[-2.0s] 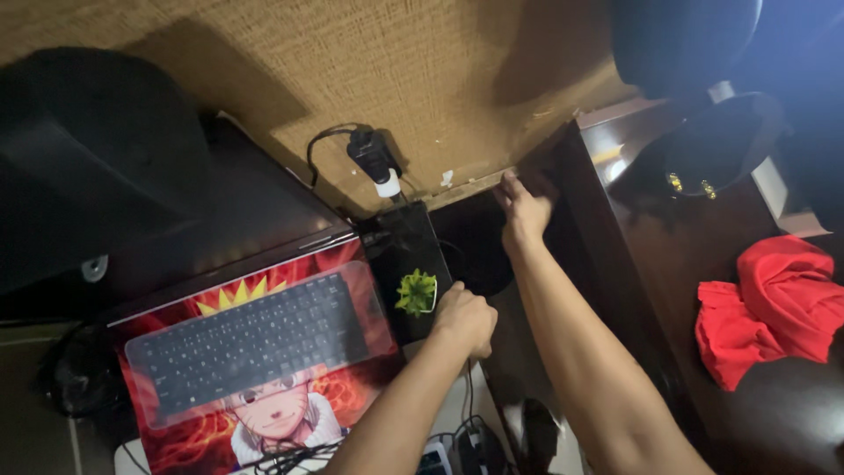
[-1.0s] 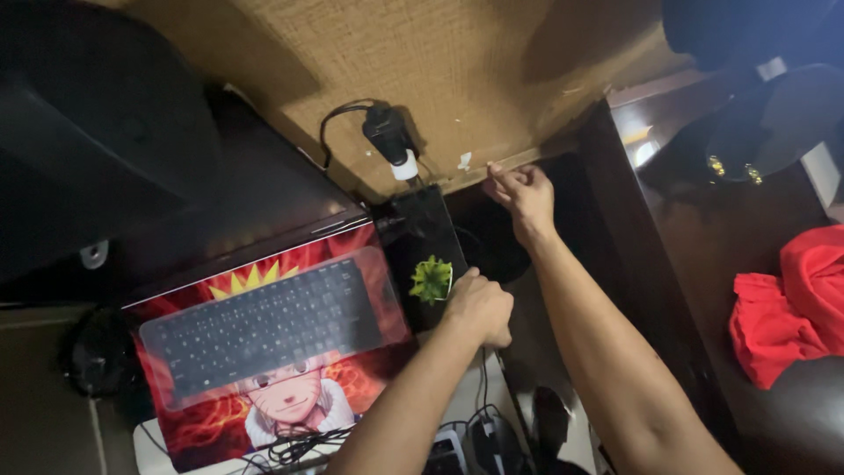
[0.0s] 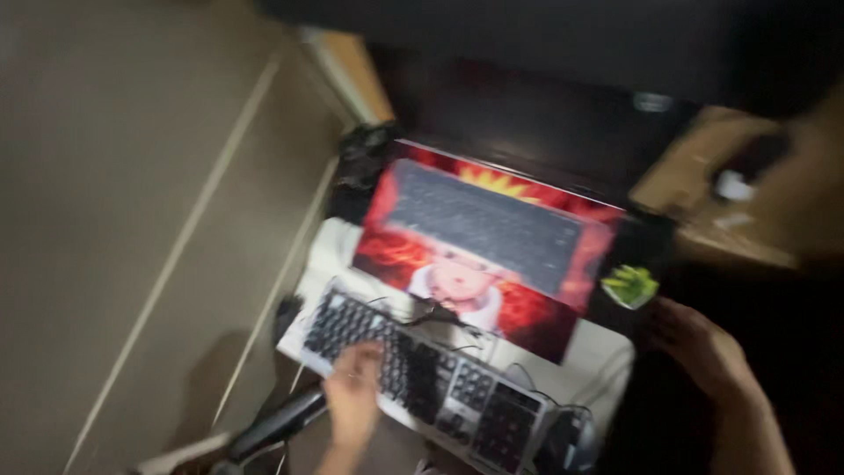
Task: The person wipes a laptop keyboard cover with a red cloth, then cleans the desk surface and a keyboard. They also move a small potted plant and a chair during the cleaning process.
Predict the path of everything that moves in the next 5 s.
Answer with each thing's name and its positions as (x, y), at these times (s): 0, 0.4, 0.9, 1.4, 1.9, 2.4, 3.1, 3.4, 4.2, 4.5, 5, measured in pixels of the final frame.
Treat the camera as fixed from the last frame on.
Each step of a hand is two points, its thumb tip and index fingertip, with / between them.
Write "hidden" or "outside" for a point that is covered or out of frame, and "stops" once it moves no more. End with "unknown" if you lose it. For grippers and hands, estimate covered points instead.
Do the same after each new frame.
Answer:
small black desk with white mat: (455, 310) (441, 314) (428, 307) (443, 306) (433, 307) stops
gray-beige paneled door: (132, 198) (132, 198) (132, 198) (132, 198) (132, 198) (132, 198) (107, 301) (117, 301) (146, 258) (144, 265) (234, 226)
left hand: (373, 357)/(378, 350) (293, 375)/(311, 374) (302, 356)/(320, 344) (308, 355)/(320, 355) (226, 402)/(227, 397) (10, 450)/outside outside outside outside outside (181, 446)/(153, 467)
right hand: (683, 310)/(659, 300) (665, 279)/(643, 277) (646, 278)/(643, 275) (658, 281)/(654, 278) (620, 284)/(611, 287) (326, 195)/(311, 200) (296, 182)/(285, 120) (309, 173)/(291, 120) (307, 120)/(284, 71) (291, 137)/(288, 75) (385, 204)/(349, 165)

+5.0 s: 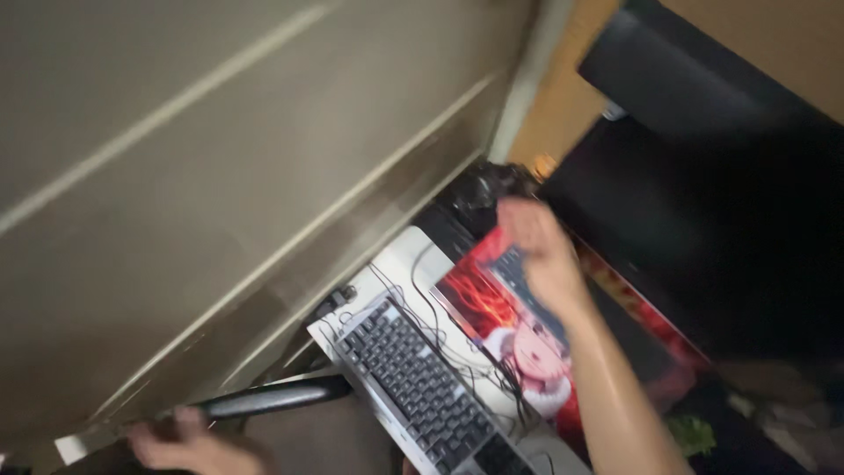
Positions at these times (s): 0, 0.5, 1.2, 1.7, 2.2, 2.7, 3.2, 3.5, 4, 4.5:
small black desk with white mat: (514, 369) (513, 365) (535, 380) (525, 384) (516, 378) (512, 364) (475, 419) stops
gray-beige paneled door: (224, 185) (224, 185) (224, 185) (224, 185) (224, 185) (224, 185) (273, 190) (272, 202) (281, 178) (278, 189)
left hand: (194, 411)/(150, 422) (363, 414)/(377, 404) (382, 416)/(387, 408) (389, 421)/(389, 412) (381, 417)/(387, 414) (42, 454)/(36, 441) outside outside outside outside
right hand: (523, 262)/(511, 211) outside outside outside outside outside (160, 442)/(132, 431) (157, 422)/(121, 416) (160, 423)/(135, 418) (160, 421)/(147, 417)

